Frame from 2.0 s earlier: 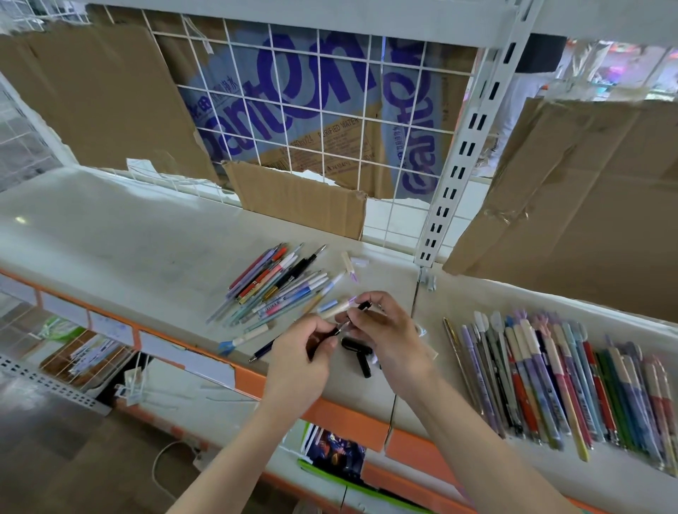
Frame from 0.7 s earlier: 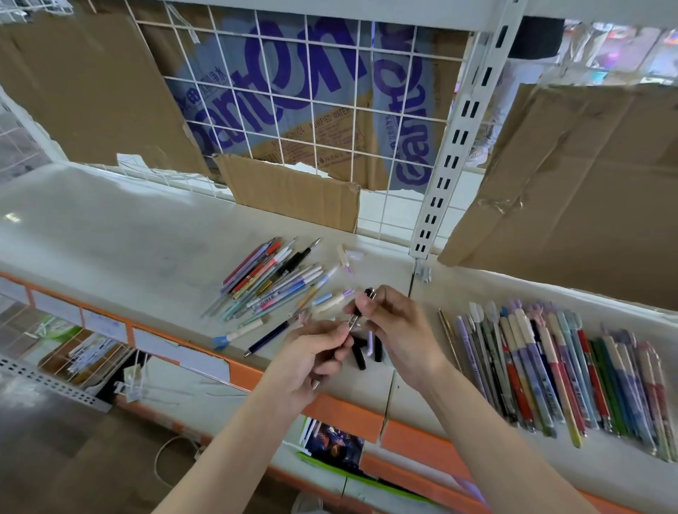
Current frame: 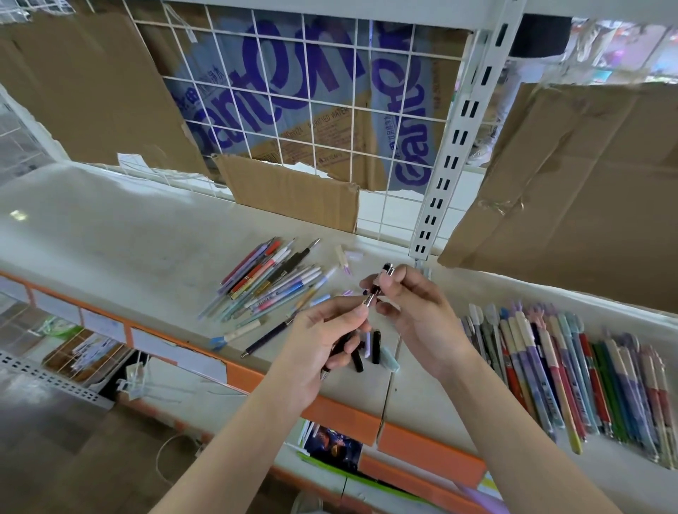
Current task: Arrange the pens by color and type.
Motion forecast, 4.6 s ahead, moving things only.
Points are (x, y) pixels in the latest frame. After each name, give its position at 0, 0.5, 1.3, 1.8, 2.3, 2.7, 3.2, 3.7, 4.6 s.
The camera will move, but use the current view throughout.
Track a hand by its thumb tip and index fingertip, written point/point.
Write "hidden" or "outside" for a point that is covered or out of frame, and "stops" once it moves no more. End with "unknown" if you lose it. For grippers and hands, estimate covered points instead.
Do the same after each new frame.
black fountain pen: (343, 341) (337, 320) (352, 353) (395, 347) (462, 374) (454, 366) (438, 350) stops
black pen cap with clip: (382, 278) (371, 285) (373, 284) (396, 292) (440, 323) stops
navy fountain pen: (268, 337) (268, 337) (268, 337) (268, 337) (281, 324) (278, 316) (291, 321) (306, 332) (297, 344)
plain black pen cap: (350, 341) (350, 341) (350, 341) (350, 341) (350, 341) (350, 341) (345, 341) (363, 288) (324, 314)
left hand: (367, 314)/(375, 311) (358, 310)/(355, 320) (375, 306)/(372, 318) (383, 322)/(375, 329) (275, 321)/(274, 314) (289, 312)/(279, 316) (297, 316)/(297, 321) (314, 327)/(312, 333) (301, 333)/(313, 330)
right hand: (376, 277)/(392, 294) (362, 287)/(366, 303) (362, 281)/(381, 297) (389, 305)/(390, 294) (442, 321)/(440, 312) (371, 291)/(375, 282) (336, 337)/(343, 332) (368, 284)/(367, 278) (372, 302)/(367, 297)

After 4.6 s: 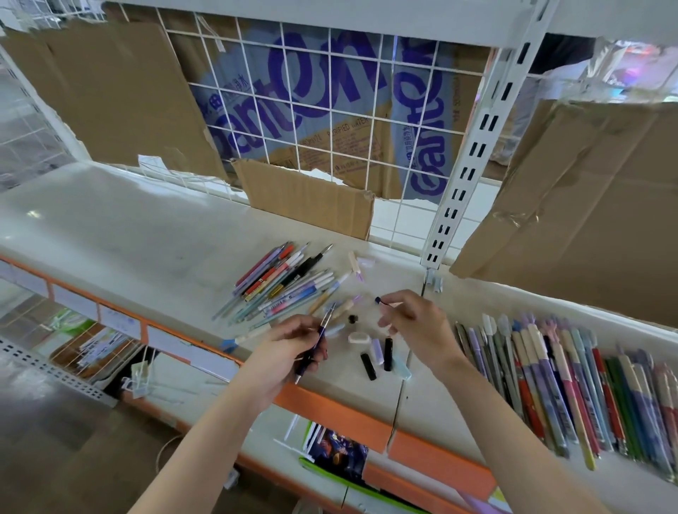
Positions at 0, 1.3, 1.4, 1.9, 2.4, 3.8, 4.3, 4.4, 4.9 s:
navy fountain pen: (312, 348) (323, 337) (324, 340) (358, 338) (460, 384) (466, 391) stops
navy pen cap: (383, 302) (357, 322) (357, 327) (394, 310) (441, 329) hidden hidden hidden hidden
blue and pink gradient pen: hidden hidden hidden hidden (311, 318) (337, 314) (349, 328) (349, 329) (358, 332)
cream cap with blue top: (423, 346) (423, 346) (423, 346) (423, 346) (423, 346) (438, 288) (431, 289) (427, 290) (400, 308)
left hand: (315, 337)/(326, 335) (334, 336)/(339, 337) (335, 340)/(336, 345) (370, 333)/(371, 333) (327, 327)/(332, 326) (334, 321)/(331, 324) (344, 332)/(342, 335) (346, 331)/(343, 334) (355, 333)/(360, 341)
right hand: (385, 308)/(380, 304) (356, 321)/(346, 321) (355, 325)/(347, 329) (376, 312)/(388, 305) (432, 332)/(435, 322) (421, 297)/(422, 295) (422, 294)/(422, 291) (422, 295)/(421, 291) (393, 310)/(392, 313)

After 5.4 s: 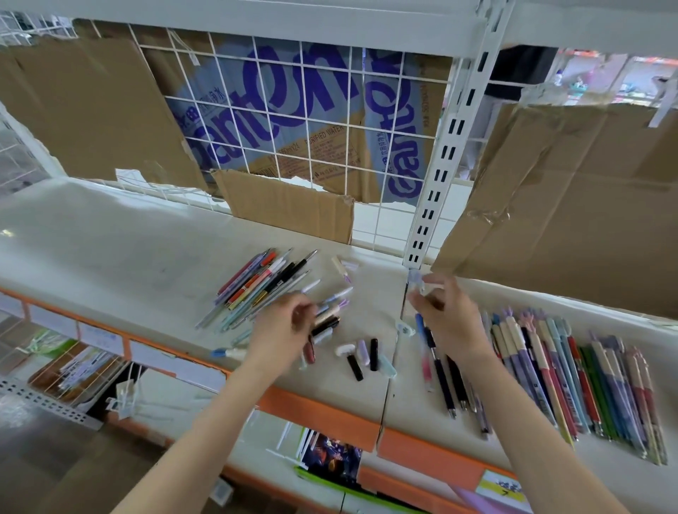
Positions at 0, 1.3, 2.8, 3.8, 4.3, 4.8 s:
blue and pink gradient pen: (425, 350) hidden (431, 378) stops
cream cap with blue top: (417, 291) hidden (429, 336) stops
purple gradient pen: (278, 306) (285, 311) (421, 309) hidden hidden hidden
cream cap with purple top: (340, 268) (351, 264) (422, 264) hidden hidden (417, 332)
left hand: (314, 308)/(316, 313) (279, 314)/(278, 317) (298, 302)/(303, 304) (322, 308)/(317, 307) (318, 305)/(311, 303) (256, 309)/(264, 304)
right hand: (411, 291)/(418, 282) (346, 273)/(345, 273) (413, 267)/(416, 264) (407, 324)/(396, 315) (387, 328)/(389, 325) (345, 324)/(337, 328)

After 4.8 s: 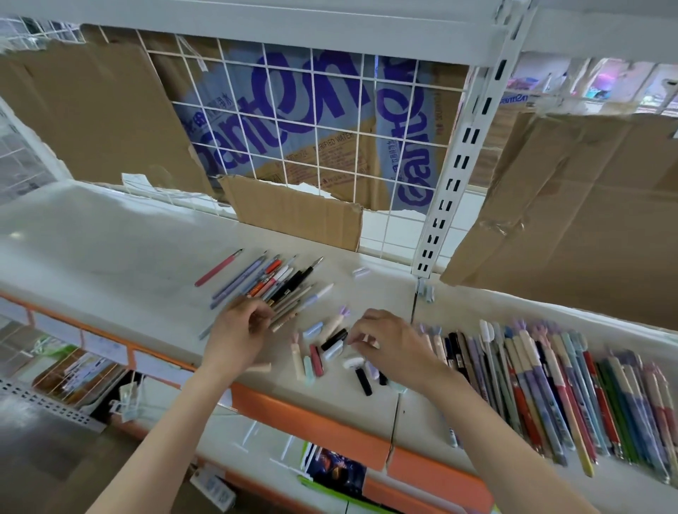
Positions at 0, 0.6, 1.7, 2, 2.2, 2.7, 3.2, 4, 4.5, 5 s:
pink and yellow gradient pen: hidden hidden (257, 287) (270, 293) (291, 316) (315, 330) (393, 344) (427, 392) (453, 429) (453, 429)
cream cap with pink top: (298, 357) (301, 335) (341, 325) (366, 308) (364, 285) (356, 295) (400, 280) (423, 342) hidden hidden
light blue gradient pen: hidden hidden hidden hidden hidden hidden hidden hidden (307, 333) (326, 325)
cream cap with bright blue top: (255, 368) (255, 368) (255, 368) (255, 368) (255, 368) (255, 368) (293, 346) (342, 318) (382, 318) (402, 294)
left hand: (263, 319)/(271, 314) (265, 328)/(265, 323) (262, 287)/(251, 292) (270, 295)/(264, 301) (291, 320)/(288, 324) (323, 327)/(322, 342) (319, 332)/(319, 332) (337, 313)/(333, 309) (306, 331)/(298, 320) (308, 327)/(314, 324)
right hand: (354, 337)/(345, 340) (306, 343)/(319, 354) (337, 328)/(336, 329) (357, 305)/(360, 305) (366, 286)/(366, 288) (350, 299)/(358, 307) (395, 281)/(405, 272) (343, 333)/(339, 328) (370, 320)/(370, 321) (390, 294)/(387, 294)

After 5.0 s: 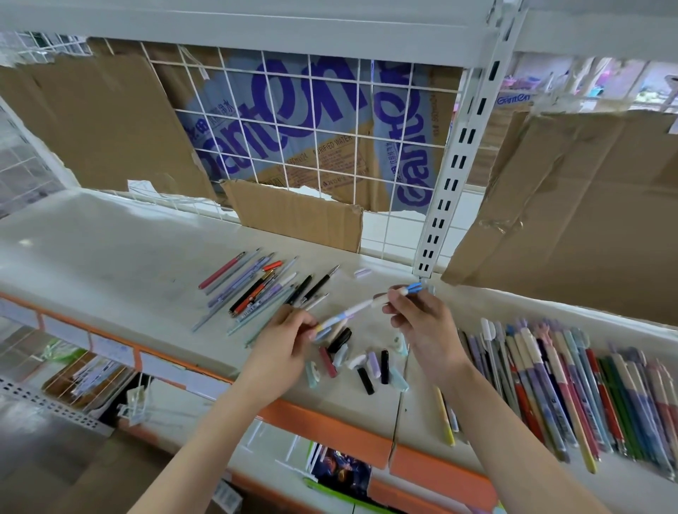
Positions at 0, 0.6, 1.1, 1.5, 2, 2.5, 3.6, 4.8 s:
light blue gradient pen: (326, 324) (349, 332) (370, 332) (434, 398) (440, 418) (440, 418) (440, 418) hidden
cream cap with bright blue top: (399, 293) (383, 299) (403, 302) (423, 323) hidden hidden (422, 352) hidden
thin teal pen: hidden (268, 349) (268, 349) (285, 334) (310, 344) (353, 346) (490, 429) hidden
translucent teal pen cap: hidden hidden hidden (399, 345) (412, 349) (397, 330) hidden hidden
thin white pen: hidden hidden hidden hidden hidden hidden (305, 316) (320, 315)
left hand: (309, 327)/(316, 324) (349, 329)/(355, 346) (365, 337)/(371, 340) (283, 340)/(277, 330) (328, 337)/(328, 335) (348, 347)/(346, 348) (294, 317)/(286, 313) (308, 326)/(313, 331)
right hand: (390, 293)/(387, 293) (377, 302)/(374, 307) (390, 301)/(397, 312) (414, 330)/(419, 319) (390, 350)/(400, 354) (383, 334)/(379, 333) (424, 323)/(421, 319) (370, 266)/(368, 278)

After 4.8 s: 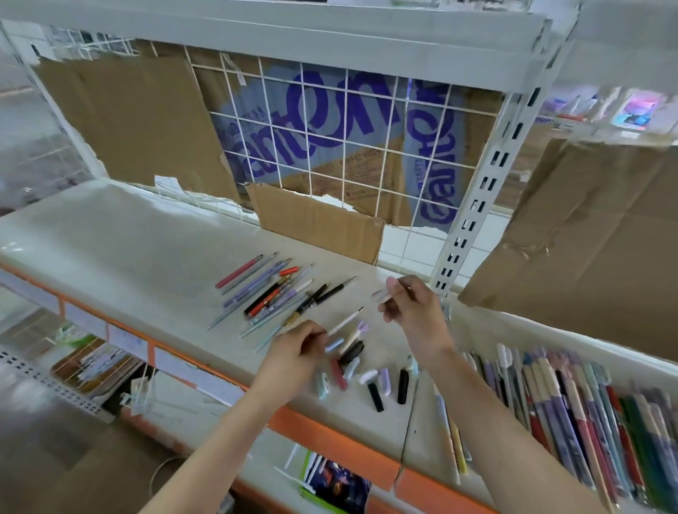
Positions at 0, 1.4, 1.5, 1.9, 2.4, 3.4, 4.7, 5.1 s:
thin white pen: (337, 327) (464, 431) (467, 446) stops
thin pale lilac pen: hidden (331, 336) (333, 336) (339, 328) (370, 346) (395, 360) (432, 425) (432, 425)
translucent pale blue pen cap: (445, 311) (445, 311) (445, 311) (446, 310) (410, 315) (429, 311) hidden hidden
bunch of thin pale pens: hidden hidden hidden hidden (284, 326) (292, 303) (343, 341) (358, 344)
left hand: (322, 336)/(326, 342) (323, 335)/(316, 330) (323, 336)/(316, 331) (330, 332)/(327, 337) (357, 349)/(354, 353) (282, 313)/(283, 310) (341, 348)/(339, 366) (357, 349)/(364, 360)
right hand: (388, 281)/(386, 292) (444, 344)/(457, 346) (447, 336)/(457, 338) (445, 316)/(442, 309) (407, 316)/(410, 308) (420, 306)/(420, 306) (406, 320)/(408, 326) (408, 343)/(411, 346)

